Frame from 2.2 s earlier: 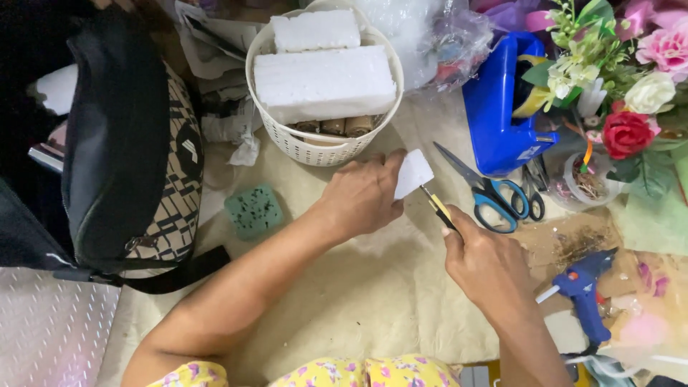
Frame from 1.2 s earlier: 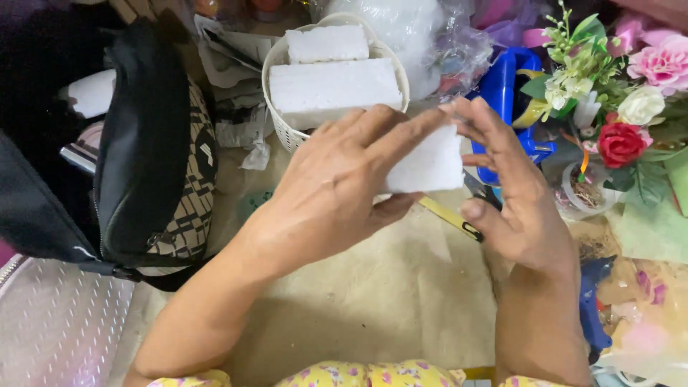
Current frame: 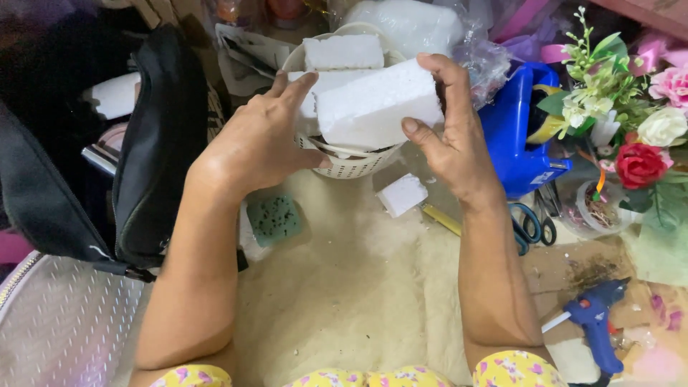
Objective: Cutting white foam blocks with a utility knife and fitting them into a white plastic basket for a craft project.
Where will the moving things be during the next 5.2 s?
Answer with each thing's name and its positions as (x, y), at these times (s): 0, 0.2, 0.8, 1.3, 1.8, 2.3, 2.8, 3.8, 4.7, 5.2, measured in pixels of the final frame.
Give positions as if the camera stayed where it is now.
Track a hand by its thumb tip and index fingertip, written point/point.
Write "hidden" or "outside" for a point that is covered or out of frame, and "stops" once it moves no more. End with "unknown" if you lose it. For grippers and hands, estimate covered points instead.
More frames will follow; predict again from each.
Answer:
white plastic basket: (346, 124) (346, 124) (346, 124) (346, 124) (346, 124) (366, 122) (368, 127) stops
white foam block: (378, 103) (375, 105) (365, 112) (367, 110) (360, 117) (395, 125) (454, 100) (413, 126) (391, 128) (390, 131)
left hand: (322, 166)/(312, 73) (326, 164)/(314, 71) (362, 160)/(316, 76) (354, 147)/(353, 73) (353, 154)/(358, 77) (353, 184)/(358, 89) (347, 176)/(357, 94) (331, 163)/(347, 121) (349, 182)/(345, 114) (364, 167)/(355, 117)
right hand: (404, 121)/(423, 62) (396, 123)/(417, 68) (386, 135)/(405, 84) (397, 139)/(426, 70) (383, 146)/(397, 112) (430, 147)/(432, 95) (491, 126)/(501, 78) (428, 146)/(424, 89) (395, 160)/(384, 83) (403, 163)/(388, 104)

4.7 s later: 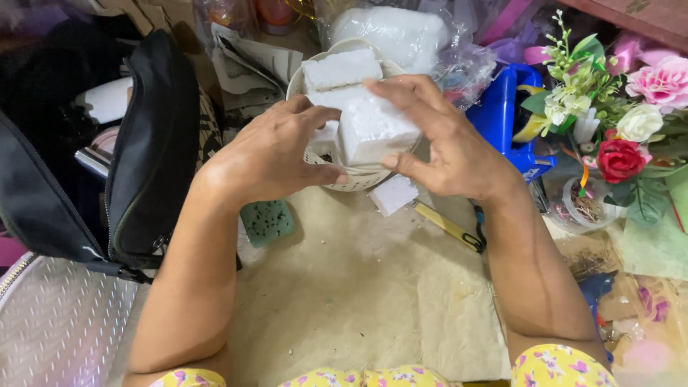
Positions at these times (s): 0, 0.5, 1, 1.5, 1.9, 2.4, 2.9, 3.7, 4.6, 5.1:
yellow utility knife: (444, 224) (444, 224) (438, 219) (452, 225) (494, 186) (457, 161) (425, 180) (417, 184) (411, 197) (413, 209)
white foam block: (376, 127) (376, 130) (379, 129) (379, 129) (379, 129) (363, 132) (348, 136) (347, 136) (351, 132) (355, 130)
left hand: (338, 182)/(334, 115) (352, 166)/(342, 117) (354, 159)/(350, 70) (364, 176)/(362, 75) (360, 176)/(349, 71) (354, 155)/(369, 100) (335, 151)/(360, 103) (331, 154)/(358, 109) (335, 151)/(355, 104) (337, 153)/(358, 102)
right hand: (381, 158)/(369, 84) (389, 161)/(372, 104) (460, 235)/(457, 216) (463, 246)/(467, 239) (508, 212)/(511, 192) (476, 180)/(466, 184) (446, 191)/(424, 169) (445, 198)/(419, 174) (434, 211)/(413, 186) (445, 232)/(419, 202)

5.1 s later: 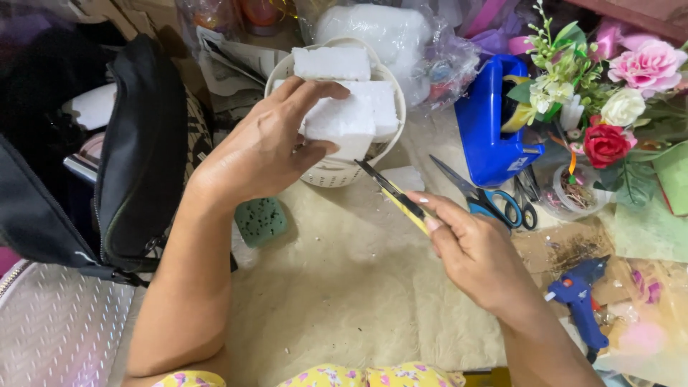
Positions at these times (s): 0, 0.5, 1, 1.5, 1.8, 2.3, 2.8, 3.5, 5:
yellow utility knife: (402, 201) (446, 216) (429, 78) (427, 98) (440, 105) (441, 99) (466, 135) (463, 169) (385, 151)
white plastic basket: (335, 121) (335, 121) (343, 128) (349, 129) (355, 138) (360, 134) (361, 131) (357, 164) (357, 164)
white foam block: (341, 125) (349, 133) (346, 134) (319, 119) (309, 109) (314, 93) (326, 68) (358, 87) (373, 87)
left hand: (324, 148)/(342, 97) (332, 159)/(346, 101) (322, 198)/(288, 119) (317, 136)/(278, 51) (314, 117)/(247, 48) (309, 97)/(273, 37) (339, 99)/(288, 28) (327, 128)/(303, 35) (385, 99)/(390, 62)
right hand: (435, 222)/(409, 194) (489, 238)/(460, 206) (436, 105)/(435, 99) (435, 136)/(437, 127) (445, 146)/(446, 139) (446, 134)/(449, 128) (468, 166)/(466, 155) (473, 208)/(471, 195) (424, 179)/(394, 144)

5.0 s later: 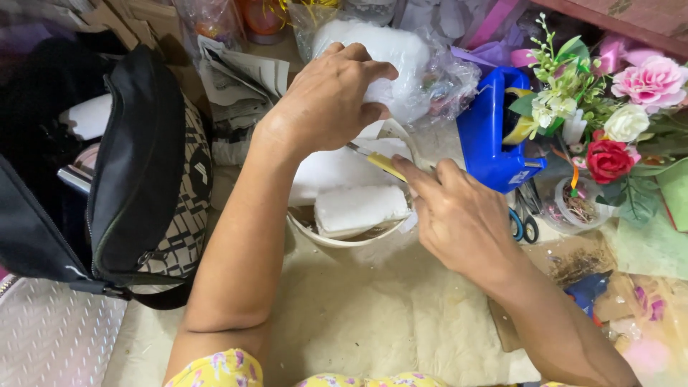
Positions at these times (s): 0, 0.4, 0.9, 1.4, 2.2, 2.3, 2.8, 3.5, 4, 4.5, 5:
yellow utility knife: (385, 164) (389, 163) (400, 163) (404, 158) (392, 170) (397, 171) (405, 164) (411, 153) (425, 174) (420, 180) (426, 178)
white foam block: (374, 99) (377, 97) (376, 97) (373, 95) (367, 94) (370, 94) (370, 96) (372, 101) (358, 102) (357, 102) (344, 80)
left hand: (385, 112)/(391, 75) (387, 109)/(390, 75) (386, 112)/(391, 82) (380, 109)/(388, 78) (397, 115)/(369, 81) (389, 109)/(369, 78) (389, 112)/(367, 87) (398, 111)/(371, 72) (369, 132)/(361, 72) (374, 119)/(359, 85) (365, 68)/(331, 39)
right hand: (424, 194)/(394, 158) (431, 194)/(403, 160) (441, 198)/(413, 160) (448, 194)/(419, 155) (425, 211)/(406, 166) (431, 212)/(412, 167) (448, 205)/(421, 163) (452, 188)/(424, 148) (469, 210)/(441, 172) (465, 220)/(437, 181) (469, 214)/(438, 174)

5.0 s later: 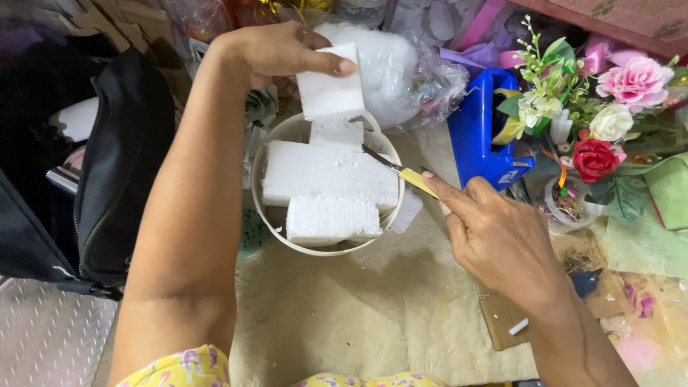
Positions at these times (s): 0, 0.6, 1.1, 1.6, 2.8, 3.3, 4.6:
yellow utility knife: (414, 178) (483, 162) (463, 170) (458, 173) (461, 187) (476, 183) (456, 254)
white foam block: (330, 83) (485, 224) (431, 236) stops
small white foam slice: (406, 212) (406, 212) (406, 212) (406, 212) (412, 193) (411, 227) (258, 136)
left hand: (351, 71)/(319, 43) (436, 215)/(466, 192) (473, 264)/(468, 199) (368, 182)/(333, 125) (413, 239)/(417, 204) (426, 278)/(427, 267) (221, 119)/(233, 115)
right hand: (456, 214)/(425, 175) (507, 185)/(486, 159) (484, 191)/(476, 166) (481, 194)/(472, 170) (475, 214)/(466, 190) (488, 209)/(482, 187) (456, 294)/(456, 264)

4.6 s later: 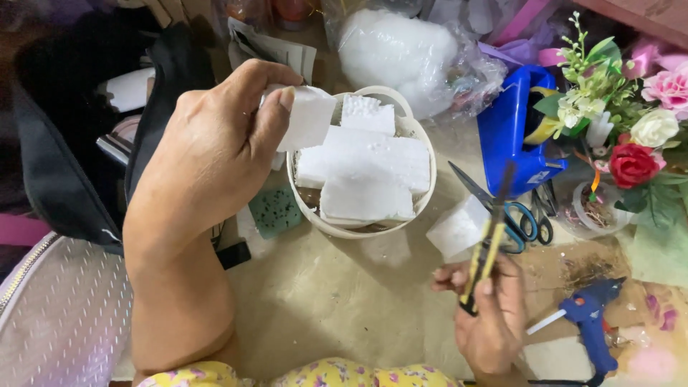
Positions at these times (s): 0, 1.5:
yellow utility knife: (486, 247) (478, 173)
small white foam slice: (303, 116) (420, 231)
left hand: (283, 94)/(290, 92) (337, 271)/(325, 262)
right hand: (484, 286)/(485, 257) (487, 208)/(486, 183)

